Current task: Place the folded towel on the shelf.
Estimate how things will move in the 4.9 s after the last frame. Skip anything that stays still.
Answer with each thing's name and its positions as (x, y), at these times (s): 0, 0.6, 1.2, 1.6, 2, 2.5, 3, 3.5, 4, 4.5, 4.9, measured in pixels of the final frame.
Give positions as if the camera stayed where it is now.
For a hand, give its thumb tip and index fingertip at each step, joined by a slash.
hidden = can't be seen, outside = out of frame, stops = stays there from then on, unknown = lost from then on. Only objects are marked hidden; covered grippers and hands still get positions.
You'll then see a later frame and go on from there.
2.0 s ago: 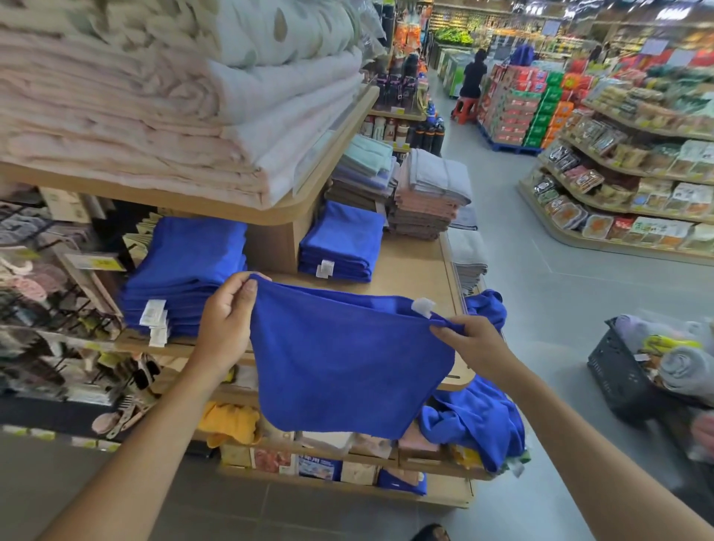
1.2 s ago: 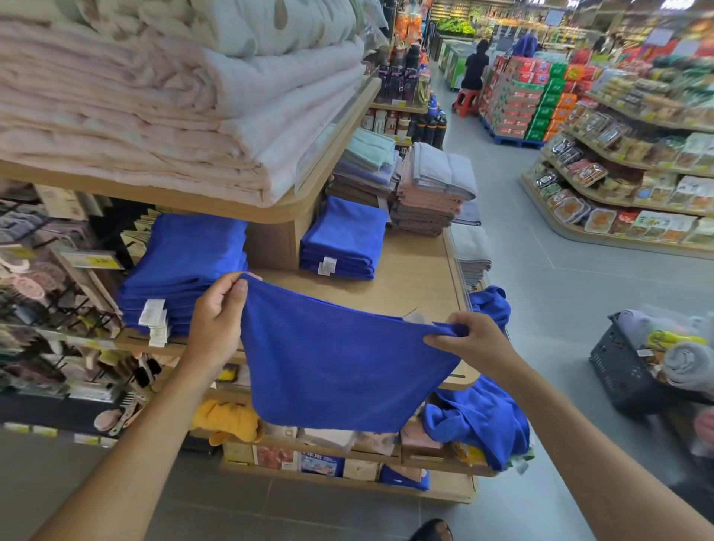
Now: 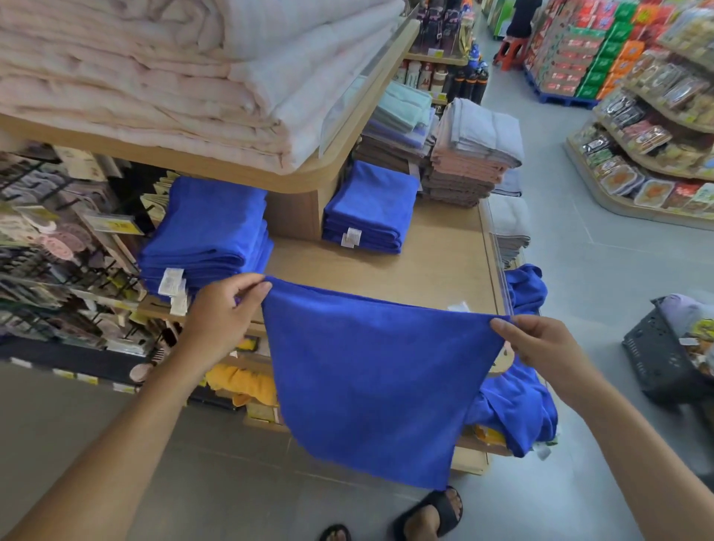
blue towel with white tag: (377, 379) (391, 324) (387, 317) (386, 323) (382, 326) (384, 326) (388, 322) (390, 317) (393, 286) (393, 290) (389, 315)
left hand: (267, 281)/(272, 279) (317, 234)/(318, 222) (306, 360)/(322, 368) (297, 359)/(313, 383) (278, 376)/(291, 389) (272, 371)/(275, 367) (320, 261)/(306, 263) (326, 248)/(325, 254) (310, 187)/(306, 183) (302, 215)/(309, 212) (289, 315)/(299, 310)
right hand: (494, 320)/(495, 339) (469, 261)/(483, 250) (413, 323)/(424, 301) (413, 323)/(424, 301) (413, 323)/(424, 302) (424, 315)/(430, 296) (464, 274)/(461, 257) (459, 275)/(464, 272) (474, 210)/(479, 215) (487, 236)/(490, 235) (486, 346)/(485, 342)

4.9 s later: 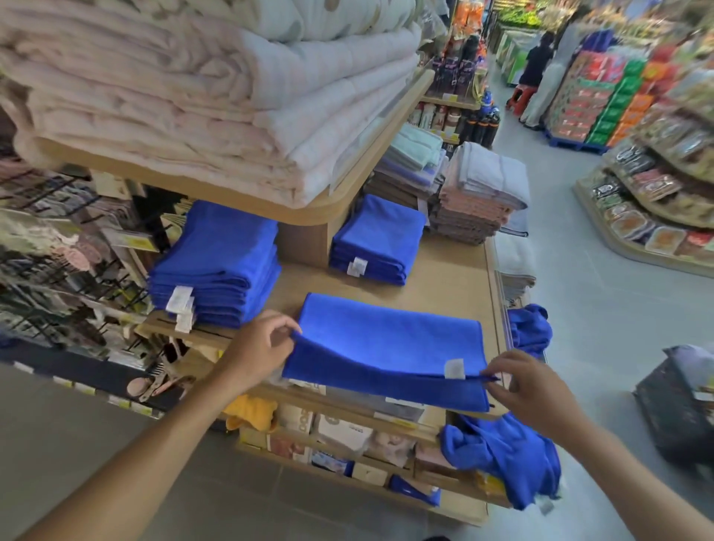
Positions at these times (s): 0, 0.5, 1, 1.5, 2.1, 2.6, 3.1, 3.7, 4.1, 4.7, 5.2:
blue towel with white tag: (388, 348) (388, 352) (390, 351) (392, 352) (393, 347) (418, 337) (376, 336) (373, 332) (376, 331) (396, 268) (385, 213)
left hand: (289, 340)/(300, 337) (355, 326)/(368, 311) (363, 339)/(347, 302) (362, 338)/(343, 301) (398, 384)/(376, 329) (433, 394)/(410, 330) (334, 327)/(332, 312) (338, 323)/(338, 300) (352, 333)/(344, 302) (373, 279)/(379, 280) (361, 216)/(361, 221)
right hand: (485, 387)/(484, 383) (390, 340)/(385, 321) (380, 345)/(400, 320) (449, 356)/(480, 336) (450, 344)/(464, 353) (478, 307)/(481, 312) (375, 281)/(387, 280) (404, 317)/(423, 302) (378, 314)/(394, 325) (410, 254)/(420, 235) (399, 208)/(408, 215)

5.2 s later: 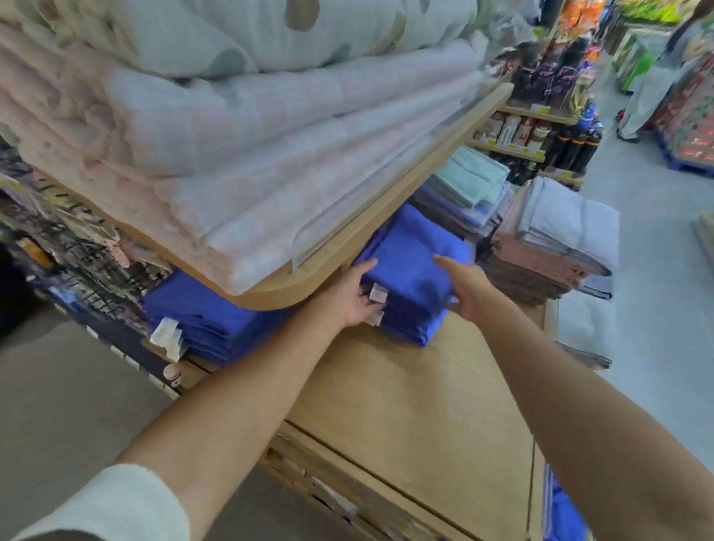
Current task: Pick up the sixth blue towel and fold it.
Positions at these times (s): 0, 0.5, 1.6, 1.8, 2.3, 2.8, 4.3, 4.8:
blue towel with white tag: (564, 515) (564, 515) outside outside (428, 459) (406, 462) (436, 481) (443, 494)
left hand: (380, 263)/(381, 267) (384, 312)/(383, 310) (512, 442)/(514, 438) (597, 533)/(576, 490) (412, 363)/(420, 354) (348, 373)/(349, 392) (343, 509)/(365, 522) (394, 419)/(377, 402)
right hand: (430, 256)/(442, 264) (473, 302)/(479, 292) (629, 491)/(592, 470) (639, 456)/(602, 442) (516, 498)/(541, 451) (569, 502)/(566, 494) outside outside

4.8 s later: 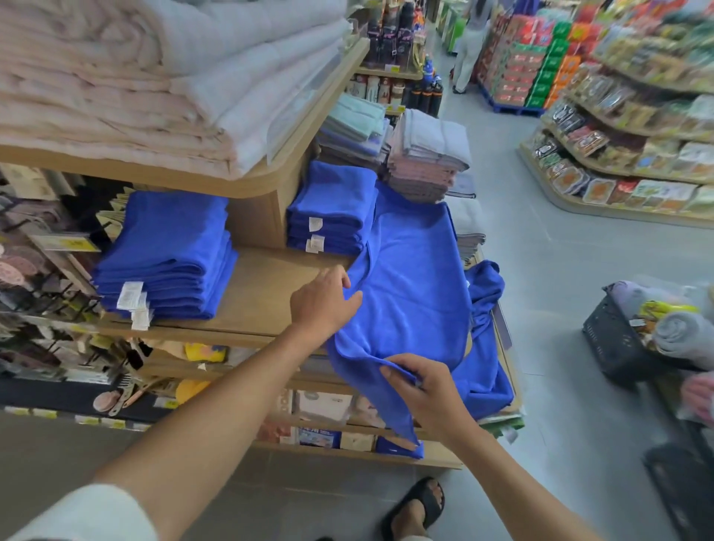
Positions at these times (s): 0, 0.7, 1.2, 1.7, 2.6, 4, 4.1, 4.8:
blue towel with white tag: (407, 296) (414, 309) (400, 317) (398, 322) (429, 310) (407, 206) (405, 208) (386, 170)
left hand: (359, 292)/(343, 287) (380, 260)/(372, 262) (311, 364)/(297, 369) (364, 297)/(355, 297) (431, 176)/(441, 186) outside outside outside
right hand: (384, 366)/(379, 375) (434, 353)/(424, 366) (397, 342)/(398, 343) (421, 348)/(408, 354) (432, 191)/(432, 182) (427, 155)/(420, 162) (419, 171)/(406, 173) (504, 172)/(487, 192)

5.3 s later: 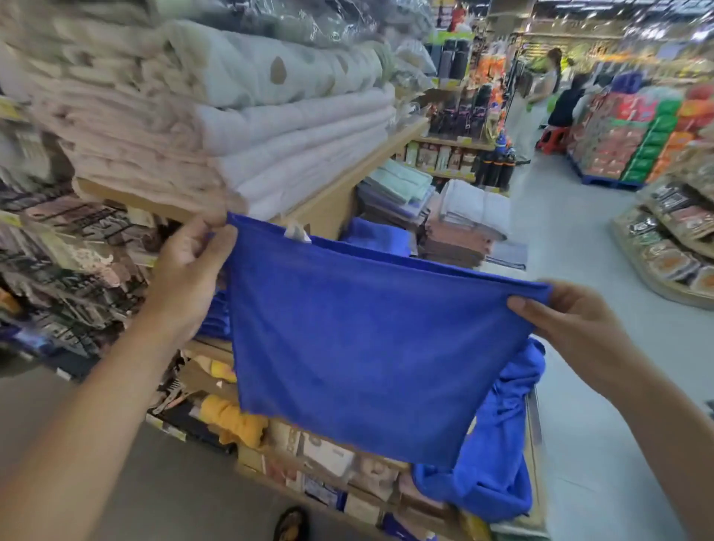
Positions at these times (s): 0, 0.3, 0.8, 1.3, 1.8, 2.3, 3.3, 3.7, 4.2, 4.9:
blue towel with white tag: (368, 340) (357, 411) (367, 360) (376, 327) (365, 358) (366, 366) stops
left hand: (231, 225)/(238, 222) (236, 306)/(241, 309) (291, 263)/(292, 265) (308, 237)/(311, 240) (281, 292)/(283, 292) (253, 365)/(276, 363) (342, 340)/(338, 316) (318, 319)/(318, 314) (372, 383)/(365, 351) (382, 365)/(367, 330)
right hand: (516, 306)/(502, 299) (482, 351)/(486, 379) (462, 306)/(462, 313) (462, 261)/(465, 265) (462, 350)/(462, 344) (450, 428)/(454, 427) (405, 351)/(420, 329) (434, 341)/(432, 338) (428, 372)/(455, 343) (426, 348)/(431, 362)

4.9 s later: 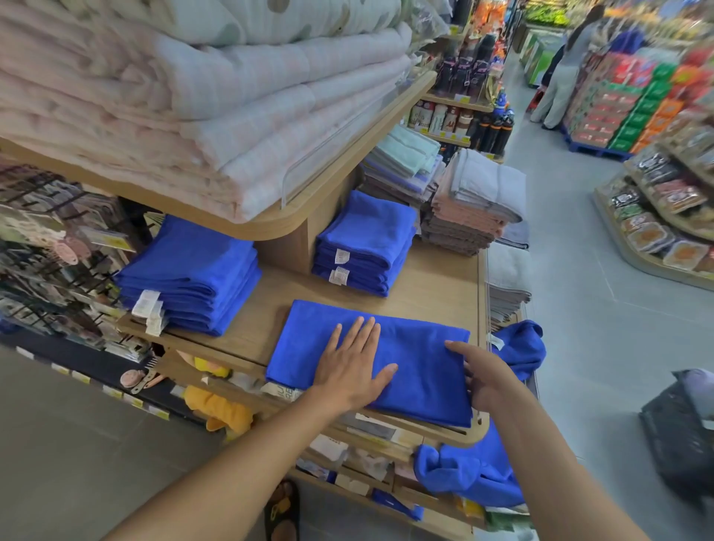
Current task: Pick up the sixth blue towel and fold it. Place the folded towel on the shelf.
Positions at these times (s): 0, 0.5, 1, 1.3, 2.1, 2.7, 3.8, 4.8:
blue towel with white tag: (377, 361) (376, 355) (327, 347) (323, 352) (327, 346) (382, 229) (370, 218) (370, 218)
left hand: (391, 364)/(372, 322) (382, 357)/(368, 322) (285, 308)/(302, 311) (269, 305)/(297, 304) (300, 343)/(289, 304) (358, 239)/(361, 234) (403, 334)/(411, 324) (471, 373)/(469, 347)
right hand: (439, 345)/(441, 358) (444, 320)/(452, 326) (331, 279)/(350, 279) (284, 305)/(299, 313) (330, 330)/(337, 324) (394, 208)/(398, 202) (506, 307)/(500, 300) (478, 410)/(488, 415)

